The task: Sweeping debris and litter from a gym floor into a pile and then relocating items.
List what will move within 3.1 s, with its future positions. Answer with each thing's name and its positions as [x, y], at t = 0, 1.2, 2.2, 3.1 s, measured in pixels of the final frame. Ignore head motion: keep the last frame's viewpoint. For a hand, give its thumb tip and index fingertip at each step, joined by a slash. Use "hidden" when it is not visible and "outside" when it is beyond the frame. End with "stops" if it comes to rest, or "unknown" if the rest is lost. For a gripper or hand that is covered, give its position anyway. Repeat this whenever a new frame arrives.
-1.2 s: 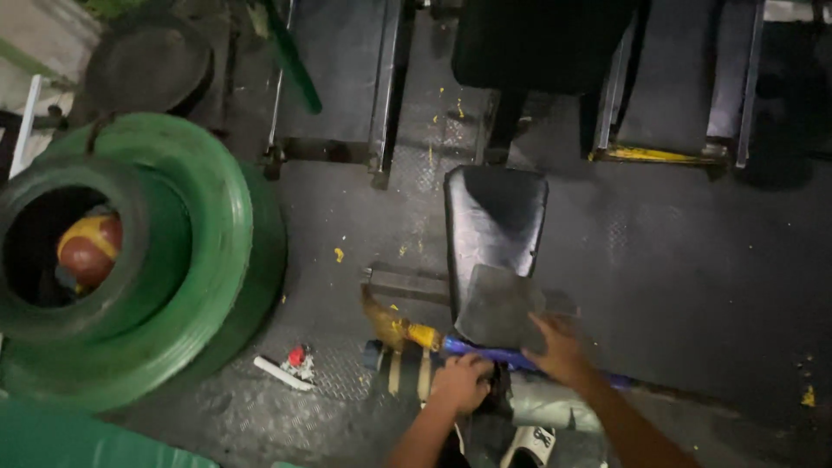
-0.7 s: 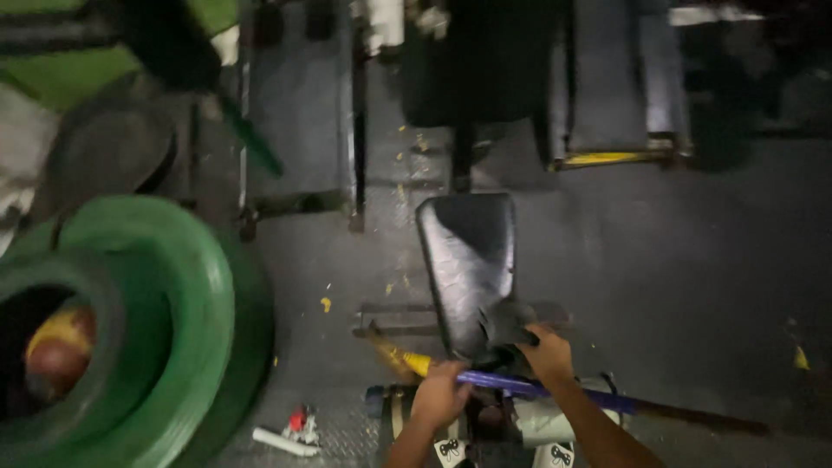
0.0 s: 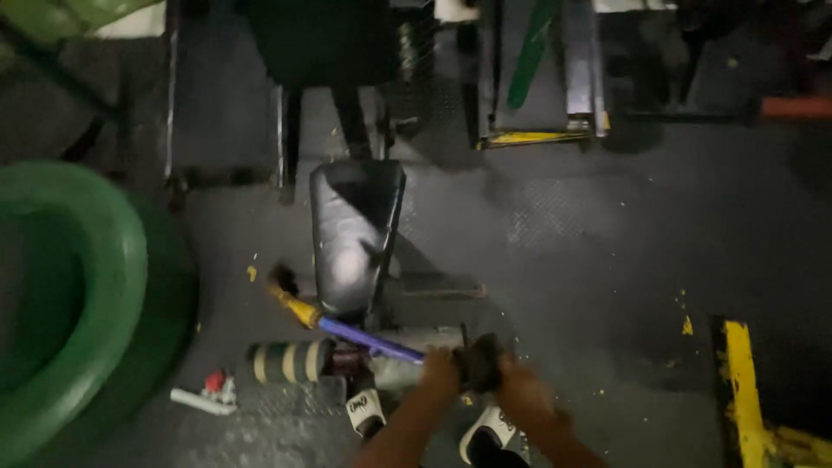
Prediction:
broom with blue handle: [377, 344] [349, 354] [441, 319] [380, 320]
dark gray cloth: [481, 364] [522, 295] [552, 205] [435, 291]
left hand: [457, 387]/[446, 362] [416, 345]/[398, 324] [469, 289]/[447, 265] [353, 335]/[331, 317]
right hand: [495, 391]/[500, 359] [543, 299]/[534, 294] [576, 197]/[547, 183] [429, 277]/[431, 274]

